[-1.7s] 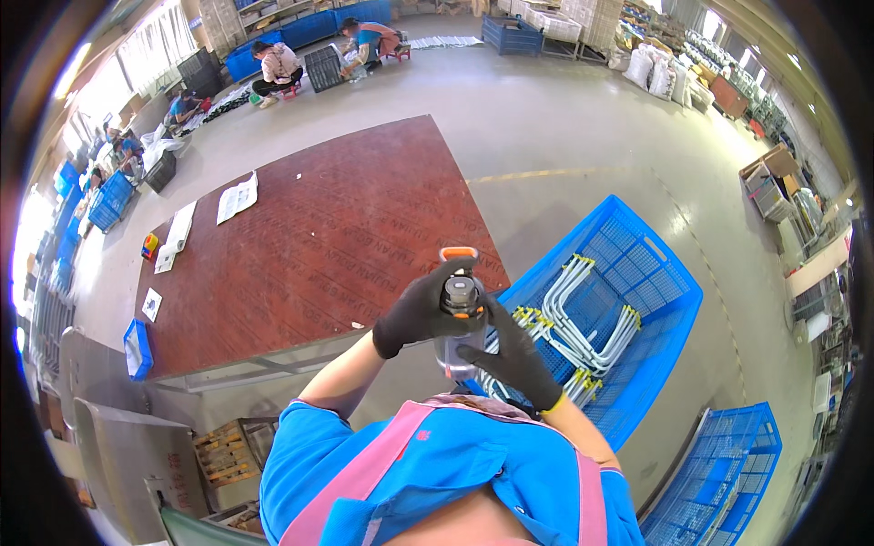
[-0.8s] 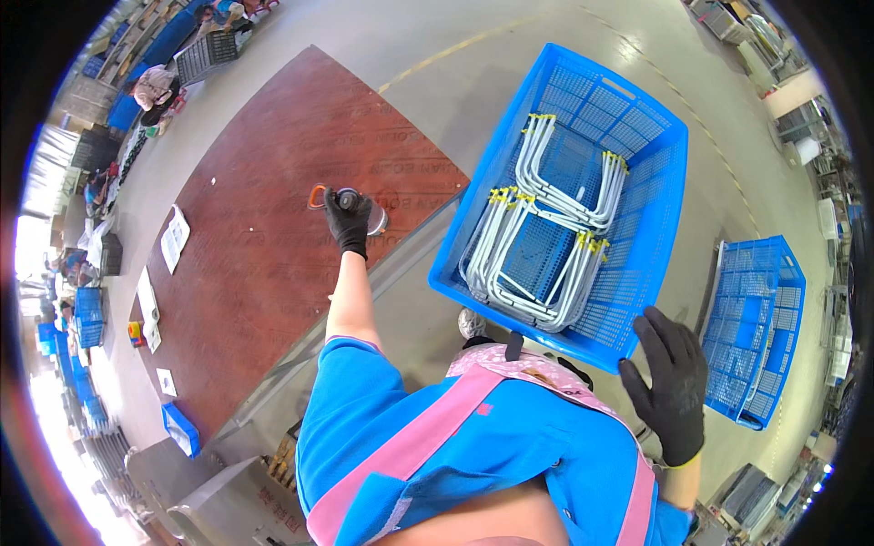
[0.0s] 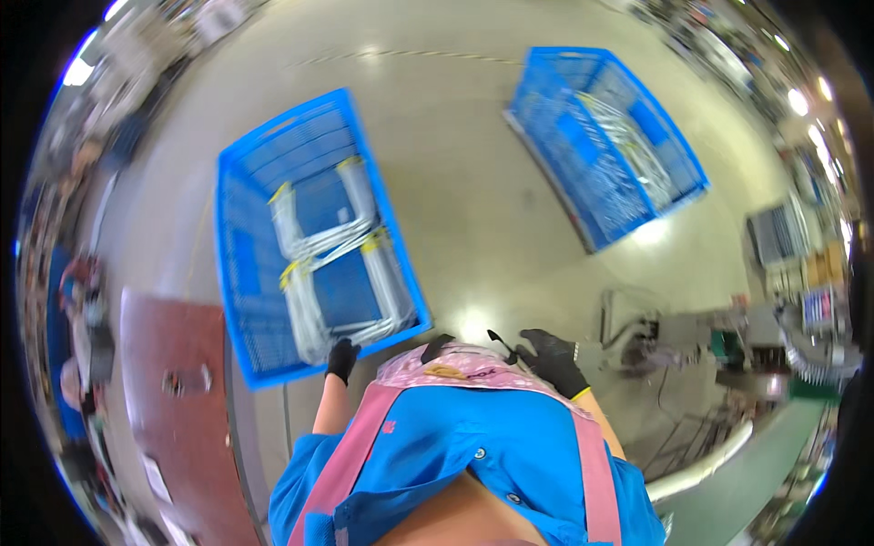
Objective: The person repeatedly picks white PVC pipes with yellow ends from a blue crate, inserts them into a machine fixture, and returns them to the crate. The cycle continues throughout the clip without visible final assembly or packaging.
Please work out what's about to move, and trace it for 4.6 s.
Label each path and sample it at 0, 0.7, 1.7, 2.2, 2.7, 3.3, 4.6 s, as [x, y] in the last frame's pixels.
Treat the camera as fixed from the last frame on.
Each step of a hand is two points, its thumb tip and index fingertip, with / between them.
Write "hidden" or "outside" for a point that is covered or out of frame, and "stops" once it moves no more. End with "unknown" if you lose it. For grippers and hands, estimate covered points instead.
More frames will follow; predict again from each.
bunch of white U-shaped pipes with yellow ends: hidden hidden [595, 129] [595, 129] [598, 139] [629, 112] [704, 161]
left hand: [357, 347]/[350, 346] [439, 265]/[433, 263] [595, 138]/[590, 138] [588, 134]/[585, 122] [581, 140]/[574, 137] [616, 116]/[617, 118] [631, 147]/[637, 155]
right hand: [520, 350]/[523, 336] [610, 263]/[613, 259] [659, 221]/[660, 226] [639, 201]/[637, 215] [638, 197]/[635, 210] [636, 206]/[635, 217] [778, 176]/[764, 145]

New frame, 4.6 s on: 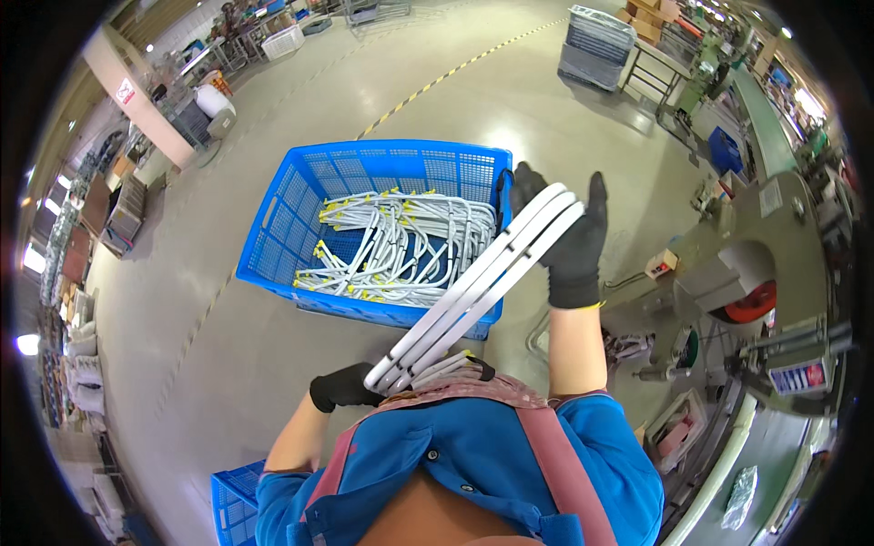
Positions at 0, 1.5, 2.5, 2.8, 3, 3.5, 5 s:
bunch of white U-shaped pipes with yellow ends: [471, 291] [594, 440] [597, 420] [592, 421] [590, 418] [595, 412] [599, 408]
left hand: [387, 403]/[402, 384] [536, 502]/[546, 476] [533, 464]/[536, 450] [535, 462]/[540, 451] [540, 457]/[545, 447] [539, 456]/[547, 445] [554, 465]/[555, 453]
right hand: [601, 176]/[531, 163] [688, 385]/[693, 371] [693, 361]/[695, 354] [684, 363]/[685, 360] [683, 371]/[685, 364] [683, 375]/[681, 371] [693, 358]/[695, 348]

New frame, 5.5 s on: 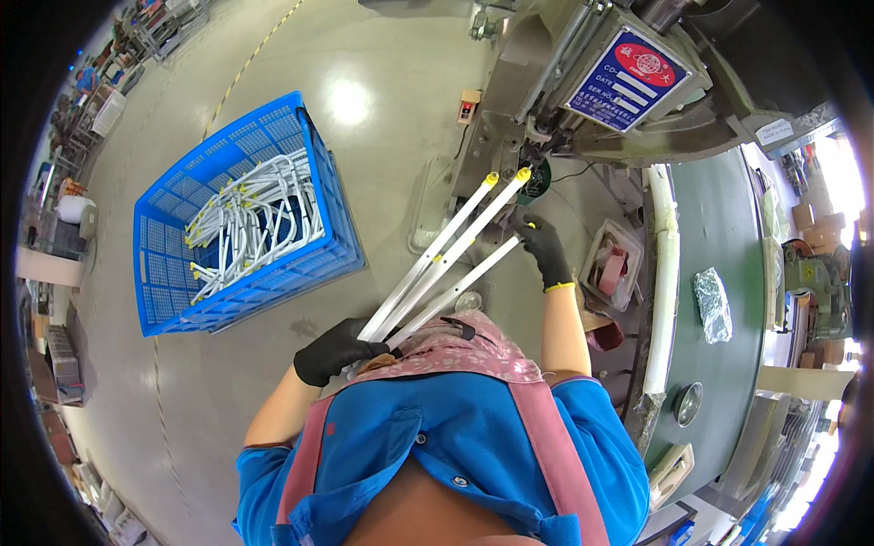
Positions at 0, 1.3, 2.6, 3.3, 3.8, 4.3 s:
bunch of white U-shaped pipes with yellow ends: [437, 273] [424, 265] [392, 220] [517, 253] [502, 281] [538, 255]
left hand: [388, 351]/[394, 337] [377, 340]/[387, 327] [410, 284]/[403, 228] [466, 313]/[510, 226] [468, 370]/[468, 348] [504, 329]/[514, 314]
right hand: [515, 225]/[518, 222] [522, 169]/[524, 165] [487, 325]/[475, 319] [610, 264]/[576, 240] [535, 251]/[516, 244] [468, 353]/[453, 345]

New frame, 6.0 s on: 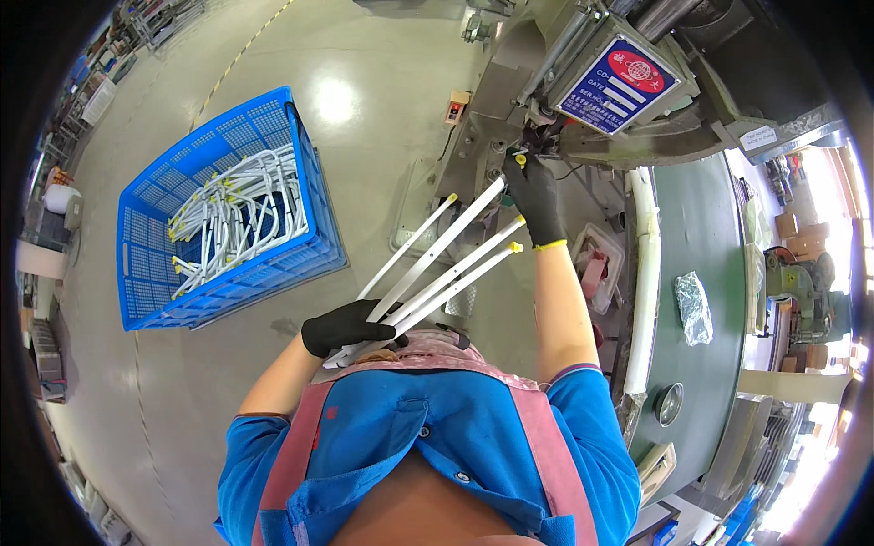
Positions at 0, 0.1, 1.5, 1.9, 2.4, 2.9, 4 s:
bunch of white U-shaped pipes with yellow ends: [437, 273] [437, 273] [435, 272] [434, 267] [424, 259] stops
left hand: [393, 335]/[407, 314] [393, 335]/[407, 315] [393, 332]/[408, 316] [392, 331]/[405, 312] [373, 329]/[386, 314] [377, 335]/[388, 328] [370, 341]/[380, 324]
right hand: [506, 161]/[514, 161] [505, 161]/[513, 161] [523, 202]/[524, 200] [528, 198]/[525, 195] [514, 164]/[518, 155] [512, 162]/[513, 159] [514, 192]/[512, 183]

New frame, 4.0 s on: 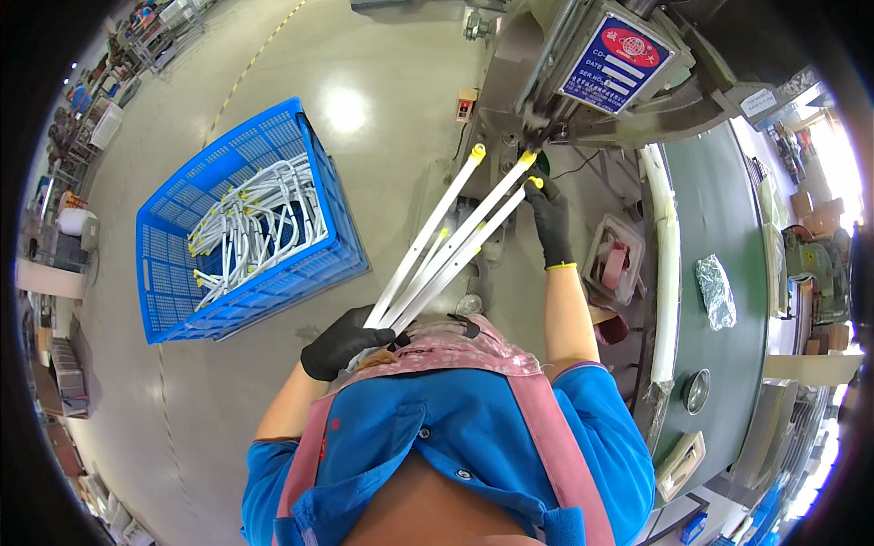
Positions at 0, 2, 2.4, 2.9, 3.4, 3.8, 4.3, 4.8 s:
bunch of white U-shaped pipes with yellow ends: [444, 255] [439, 247] [434, 247] [431, 259] [422, 258] [427, 255] [422, 251] [364, 363]
left hand: [393, 337]/[403, 321] [401, 343]/[401, 328] [401, 337]/[401, 324] [388, 340]/[396, 328] [390, 333]/[395, 322] [394, 334]/[396, 324] [392, 340]/[395, 321] [434, 400]/[401, 363]
right hand: [528, 184]/[526, 175] [524, 162]/[527, 159] [519, 159]/[522, 154] [517, 156]/[516, 152] [516, 176]/[518, 168] [507, 235]/[500, 237] [487, 250]/[481, 255] [447, 304]/[440, 311]

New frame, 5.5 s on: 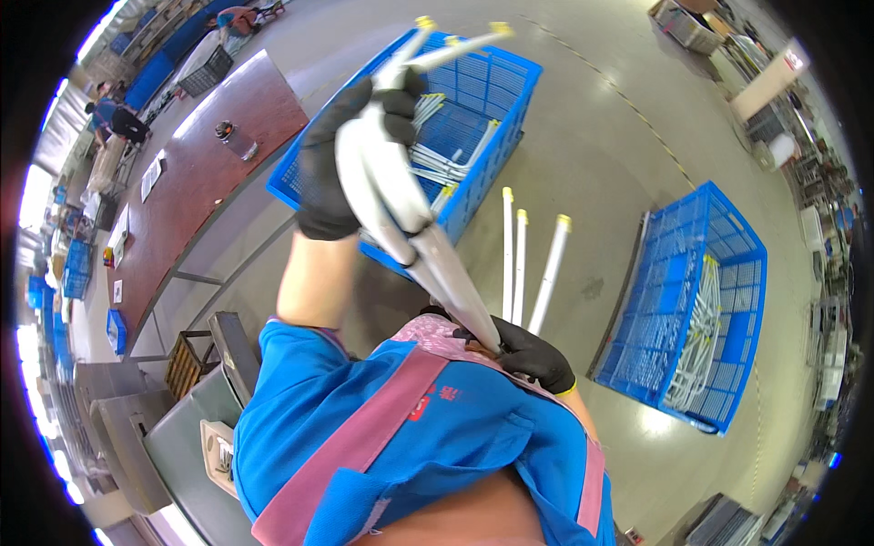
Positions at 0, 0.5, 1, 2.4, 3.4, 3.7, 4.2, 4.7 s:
bunch of white U-shaped pipes with yellow ends: [423, 239] [337, 175] [340, 191] hidden hidden hidden hidden hidden
bunch of white U-shaped pipes with yellow ends: hidden hidden hidden [672, 376] [672, 376] [669, 382] [659, 391] [713, 370]
left hand: [362, 95]/[420, 86] [255, 125]/[281, 121] [287, 167]/[288, 170] [617, 326]/[617, 324] [653, 373]/[656, 343] [649, 394]/[658, 367] [632, 396]/[645, 379] [699, 370]/[697, 368]
right hand: [494, 358]/[468, 325] [414, 222]/[405, 212] [395, 237]/[390, 214] [609, 411]/[602, 413] [633, 409]/[625, 427] stops

